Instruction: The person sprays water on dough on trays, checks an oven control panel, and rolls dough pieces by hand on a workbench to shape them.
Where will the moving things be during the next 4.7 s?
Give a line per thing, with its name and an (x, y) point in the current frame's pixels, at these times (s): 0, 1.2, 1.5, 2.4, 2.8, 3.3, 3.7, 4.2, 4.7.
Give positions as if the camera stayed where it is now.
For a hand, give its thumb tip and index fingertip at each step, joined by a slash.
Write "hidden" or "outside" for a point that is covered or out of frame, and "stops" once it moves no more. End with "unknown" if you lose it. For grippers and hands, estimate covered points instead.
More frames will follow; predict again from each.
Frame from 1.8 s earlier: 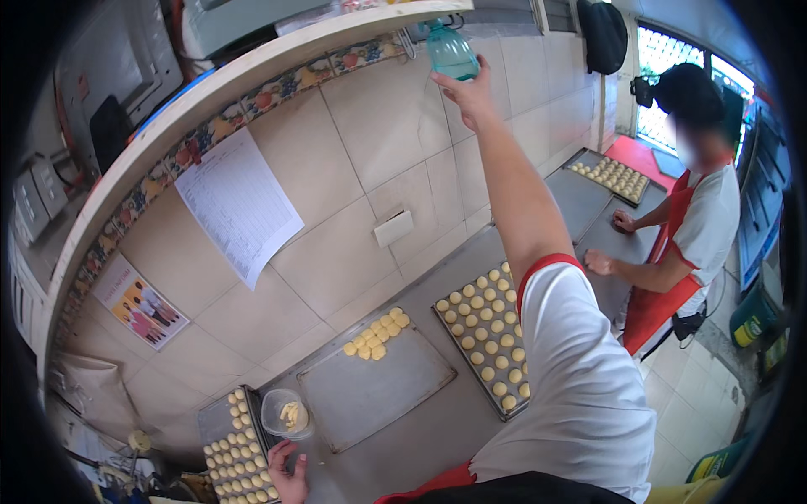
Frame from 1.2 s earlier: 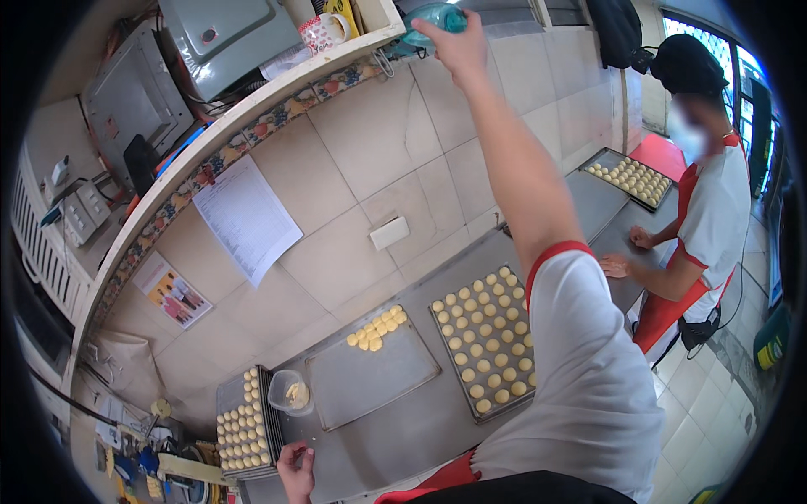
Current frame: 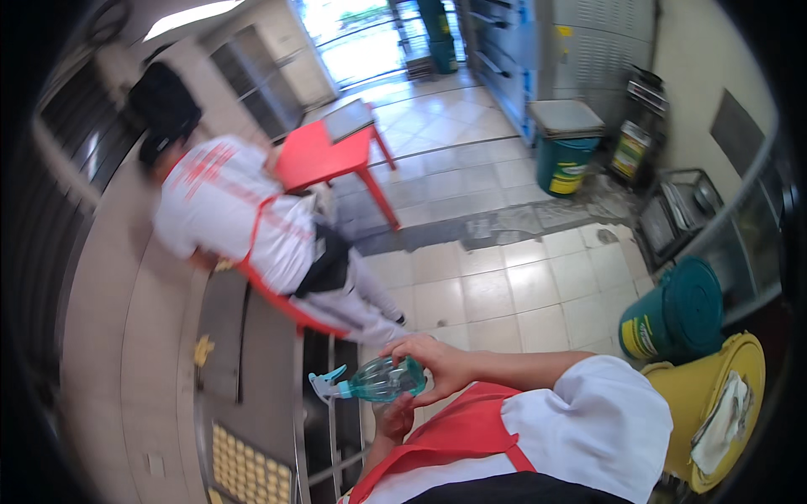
teal spray bottle: (377, 381) (485, 84) (490, 67) (414, 70) (352, 73) (302, 99) (269, 119) (254, 133) (226, 149)
left hand: (406, 400)/(390, 363) (441, 163)/(436, 166) (417, 168)/(415, 175) (358, 73)/(356, 77) (323, 100)/(321, 106) (283, 131)/(282, 135) (280, 146)/(283, 148) (223, 180)/(224, 183) (199, 151)/(200, 152)
right hand: (413, 399)/(390, 359) (533, 165)/(536, 163) (485, 61)/(486, 60) (408, 69)/(407, 67) (346, 72)/(344, 69) (325, 107)/(327, 108) (262, 122)/(262, 122) (250, 138)/(252, 138) (223, 149)/(225, 150)

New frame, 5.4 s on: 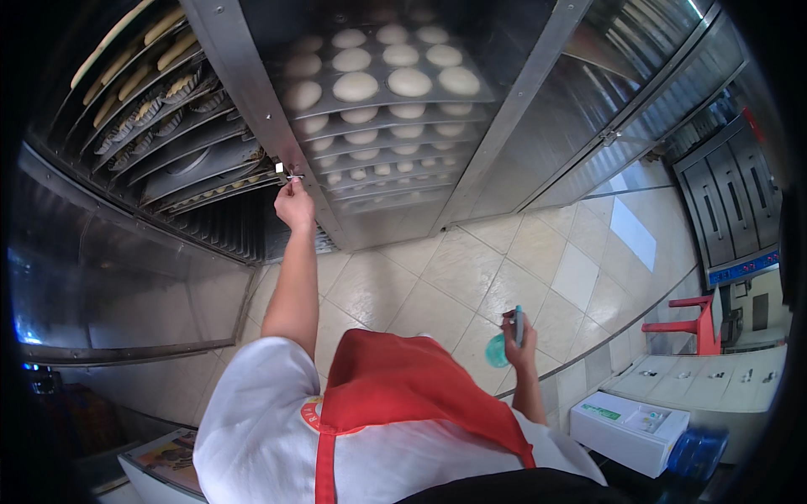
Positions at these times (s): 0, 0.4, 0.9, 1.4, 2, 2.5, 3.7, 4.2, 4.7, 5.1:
teal spray bottle: (502, 345) (463, 378) (384, 346) (246, 290) (349, 175) (403, 209) (330, 276) (342, 255) (359, 248) (407, 144)
steel-framed clear cabinet door: (401, 120) (384, 117) (401, 114) (512, 183) (572, 229) (600, 203) stops
left hand: (295, 176)/(297, 184) (287, 172)/(293, 182) (305, 173)/(318, 180) (352, 290)/(362, 269) (430, 350)/(450, 341) (321, 282)/(319, 277) (231, 299)/(231, 292) (220, 287)/(222, 283) (220, 302)/(220, 294) (243, 295)/(245, 294)
right hand: (507, 320)/(507, 319) (466, 357)/(467, 354) (376, 334)/(378, 321) (248, 297)/(246, 270) (353, 108)/(359, 122) (433, 162)/(430, 169) (351, 240)/(350, 244) (376, 234)/(370, 234) (390, 221)/(387, 221) (418, 77)/(420, 91)

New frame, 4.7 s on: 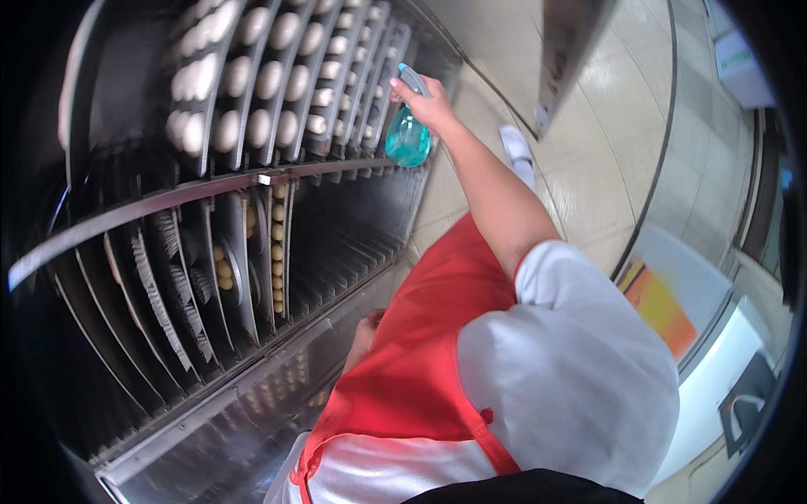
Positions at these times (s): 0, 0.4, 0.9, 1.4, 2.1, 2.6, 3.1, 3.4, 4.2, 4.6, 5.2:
teal spray bottle: (409, 132) (281, 27) (203, 12) (195, 16) (205, 19) (224, 70) (380, 132) (434, 158) (567, 206) (654, 150) (627, 29)
steel-framed clear cabinet door: (527, 45) (527, 45) (527, 45) (527, 45) (527, 45) (527, 45) (527, 45) (527, 45) outside (324, 54) (223, 49)
left hand: (392, 320)/(387, 314) (403, 291)/(404, 287) (446, 285)/(448, 285) (427, 278)/(428, 276) (422, 286)/(423, 282) (425, 287)/(429, 285) (425, 284)/(427, 285) (416, 280)/(417, 280) (541, 59)/(482, 17) (394, 161)/(380, 179) (311, 169)/(317, 167)
right hand: (391, 82)/(393, 88) (206, 12)/(230, 10) (144, 37)/(162, 22) (139, 32)/(156, 17) (144, 35)/(164, 23) (157, 91)/(179, 75) (330, 93)/(354, 88) (387, 114)/(407, 116) (530, 190)/(527, 174) (637, 110)/(638, 107) (603, 11)/(603, 8)

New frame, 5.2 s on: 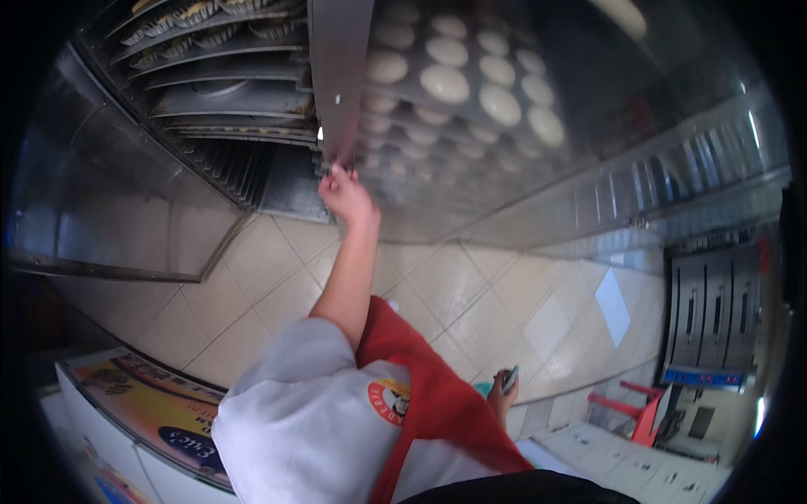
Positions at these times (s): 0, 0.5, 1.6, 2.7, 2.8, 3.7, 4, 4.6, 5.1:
teal spray bottle: (492, 388) (514, 323) outside (251, 229) (255, 234) (347, 363) (503, 392) (491, 459) (570, 431)
steel-framed clear cabinet door: (473, 120) (509, 67) (404, 121) (404, 121) (404, 121) (404, 121) (404, 121) hidden hidden
left hand: (335, 166)/(337, 170) (338, 145)/(346, 151) (258, 391)/(257, 385) (200, 373)/(202, 374) (199, 373)/(201, 373) (260, 330)/(257, 329) (333, 341)/(328, 340) (563, 296)/(558, 290) (608, 336)/(604, 332)
right hand: (500, 370)/(503, 370) (518, 305)/(520, 300) unknown

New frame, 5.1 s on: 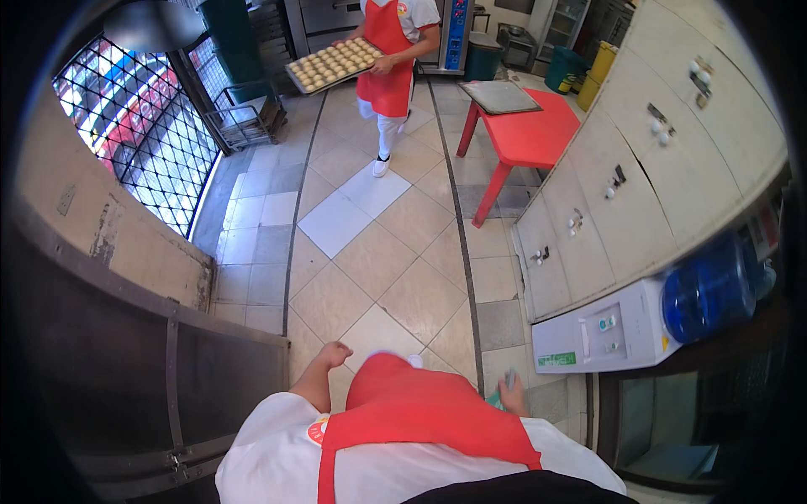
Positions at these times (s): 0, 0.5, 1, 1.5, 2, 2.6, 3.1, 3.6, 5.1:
teal spray bottle: (501, 394) (500, 184) (494, 120) (456, 56) (452, 30) (504, 26) (565, 49) (627, 81) (725, 126)
left hand: (348, 351)/(344, 352) (368, 252)/(362, 259) (413, 121)/(407, 123) (369, 109)/(367, 115) (445, 36)/(453, 39) (497, 31)/(503, 35) (573, 52)/(577, 55) (561, 85)/(556, 84) (657, 140)/(655, 141)
right hand: (498, 380)/(504, 375) (505, 171)/(511, 170) (500, 111)/(504, 114) (461, 49)/(461, 49) (457, 21)/(461, 24) (496, 25)/(506, 30) (557, 43)/(567, 53) (622, 76)/(629, 85) (724, 125)/(729, 125)

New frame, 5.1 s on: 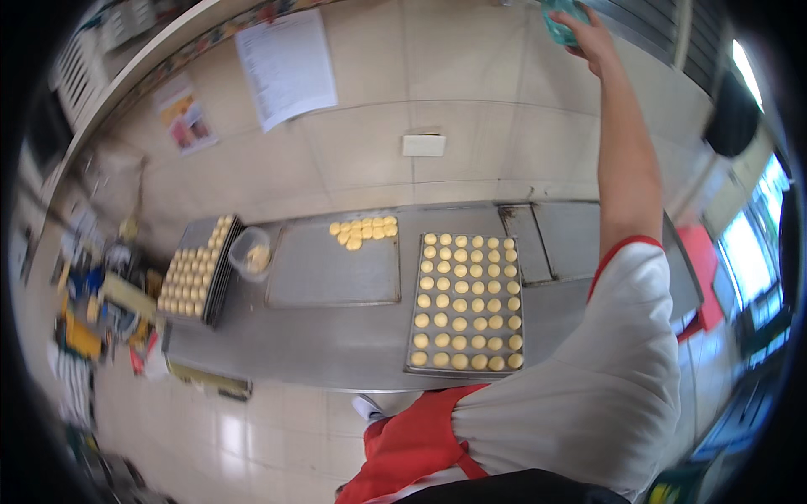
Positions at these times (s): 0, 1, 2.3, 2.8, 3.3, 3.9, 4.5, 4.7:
teal spray bottle: (562, 19) outside hidden hidden hidden hidden hidden hidden
left hand: (345, 473)/(344, 472) (287, 353)/(291, 346) unknown
right hand: (549, 17)/(568, 5) (522, 1)/outside outside/(592, 503) (639, 485)/(641, 483) outside unknown

